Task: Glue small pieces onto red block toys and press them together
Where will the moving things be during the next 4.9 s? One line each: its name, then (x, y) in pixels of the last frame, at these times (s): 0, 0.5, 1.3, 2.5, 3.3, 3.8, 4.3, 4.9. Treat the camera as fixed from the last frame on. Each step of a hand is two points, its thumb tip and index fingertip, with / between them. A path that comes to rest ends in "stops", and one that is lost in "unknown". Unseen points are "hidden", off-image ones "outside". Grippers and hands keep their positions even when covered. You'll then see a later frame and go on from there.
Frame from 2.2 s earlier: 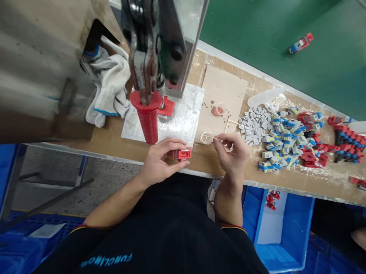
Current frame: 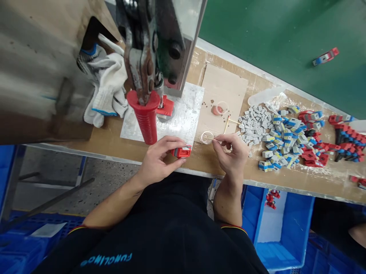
thin wooden glue stick: (212, 139) (201, 161) (197, 160) (198, 161) (200, 161) (199, 161) (200, 161) (201, 158)
right hand: (215, 139)/(215, 143) (210, 161)/(216, 168) (202, 161)/(208, 167) (204, 162)/(210, 168) (205, 162)/(212, 168) (205, 163)/(211, 169) (205, 163)/(211, 170) (206, 159)/(211, 167)

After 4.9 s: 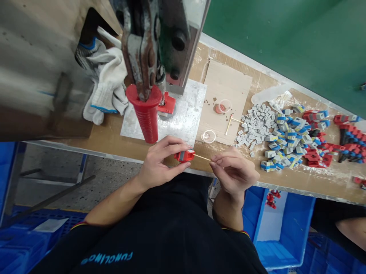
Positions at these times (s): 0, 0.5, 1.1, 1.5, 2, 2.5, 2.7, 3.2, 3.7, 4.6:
red block toy body: (184, 156) (185, 155) (185, 155) (185, 156) (185, 156) (184, 155) (183, 155) (183, 153) (181, 149) (195, 157)
thin wooden glue stick: (202, 158) (204, 160) (198, 161) (199, 158) (199, 159) (200, 156) (200, 155) (218, 156) (215, 142) (215, 142)
left hand: (189, 160)/(192, 149) (189, 160)/(192, 149) (190, 161)/(193, 150) (190, 161)/(193, 151) (190, 161)/(193, 150) (188, 160)/(192, 149) (188, 159)/(192, 149) (187, 159)/(188, 148) (182, 157)/(177, 145) (195, 166)/(191, 153)
right hand: (208, 159)/(213, 167) (210, 161)/(217, 169) (204, 161)/(209, 170) (206, 159)/(210, 168) (206, 159)/(210, 170) (206, 158)/(211, 166) (208, 157)/(211, 165) (229, 158)/(234, 165) (238, 144)/(243, 136) (256, 154)/(254, 153)

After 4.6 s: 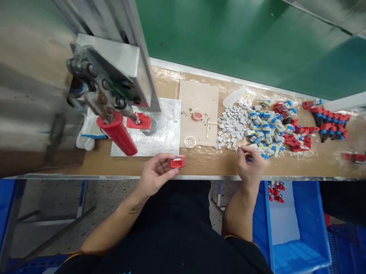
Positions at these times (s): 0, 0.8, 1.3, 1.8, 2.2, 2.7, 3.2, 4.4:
red block toy body: (178, 162) (177, 163) (183, 163) (177, 170) (173, 179) (113, 181) (92, 186) (116, 169)
grey, blue and yellow toy piece: (249, 158) (256, 149) (198, 179) (180, 183) (175, 192) (106, 191) (85, 194) (114, 180)
assembled red, grey and blue block toy: (139, 122) (139, 122) (139, 122) (139, 122) (139, 122) (139, 122) (139, 122) (181, 187)
left hand: (178, 170)/(174, 160) (180, 168)/(173, 158) (185, 182)/(181, 162) (183, 194)/(179, 175) (179, 201)/(176, 180) (97, 197)/(106, 178) (73, 201)/(81, 171) (117, 187)/(102, 152)
right hand: (236, 150)/(235, 149) (248, 145)/(251, 141) (201, 183)/(196, 175) (184, 184)/(187, 164) (180, 195)/(177, 171) (149, 179)/(153, 154) (40, 247)/(49, 232) (180, 178)/(191, 166)

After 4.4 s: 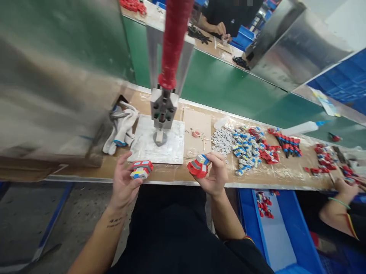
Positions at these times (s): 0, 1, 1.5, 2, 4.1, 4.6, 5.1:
red block toy body: (142, 166) (137, 159) (140, 151) (144, 143) hidden hidden (164, 131)
grey, blue and yellow toy piece: (139, 174) (132, 166) (138, 159) (145, 152) hidden hidden hidden
toggle press lever with red handle: (174, 38) (174, 38) (174, 38) (174, 38) (156, 170) (167, 167) (157, 177)
assembled red, grey and blue block toy: (198, 167) (255, 121) (232, 107) (269, 119) stops
left hand: (143, 178)/(131, 153) (136, 168)/(125, 144) unknown
right hand: (193, 168)/(203, 155) (249, 119)/(258, 112) (230, 100)/(233, 99) (239, 112)/(240, 105) (126, 155)/(143, 158) (137, 158)/(159, 154) (130, 173)/(153, 159)

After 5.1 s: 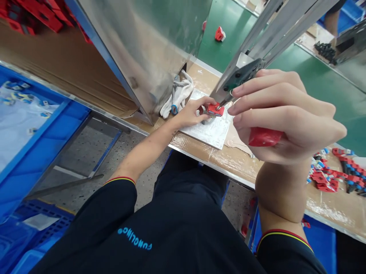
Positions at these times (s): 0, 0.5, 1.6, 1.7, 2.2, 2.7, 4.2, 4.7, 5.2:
red block toy body: (215, 110) (214, 111) (215, 111) (215, 111) (214, 111) (214, 110) (225, 109) stops
toggle press lever with red handle: (264, 135) (232, 118) (224, 112) stops
left hand: (208, 118)/(216, 104) (206, 116)/(217, 107) (210, 106)/(203, 107) (209, 106)/(203, 107) (210, 119)/(207, 103) (211, 118)/(211, 105) (212, 115)/(220, 106) (208, 115)/(216, 112) unknown
right hand: (233, 123)/(234, 124) (210, 138)/(204, 133) (197, 183)/(191, 180) (198, 183)/(192, 180) (205, 187)/(201, 184) (212, 113)/(214, 105) (211, 117)/(220, 110) (213, 116)/(218, 114) (212, 116)/(216, 113)

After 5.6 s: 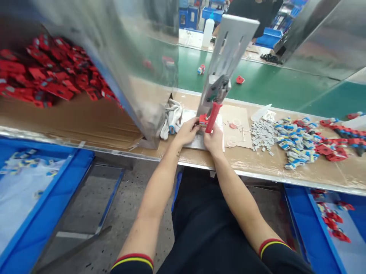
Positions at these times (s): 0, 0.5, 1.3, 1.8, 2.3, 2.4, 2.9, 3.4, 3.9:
red block toy body: (204, 120) (208, 122) hidden hidden (212, 116) stops
thin wooden glue stick: hidden hidden hidden hidden (251, 132) (251, 132) (240, 134) stops
red block toy body: hidden hidden hidden hidden hidden (229, 166) (228, 146) (220, 148) (223, 144)
right hand: (203, 127)/(203, 125) (203, 128)/(205, 119) (200, 157)/(198, 155) unknown

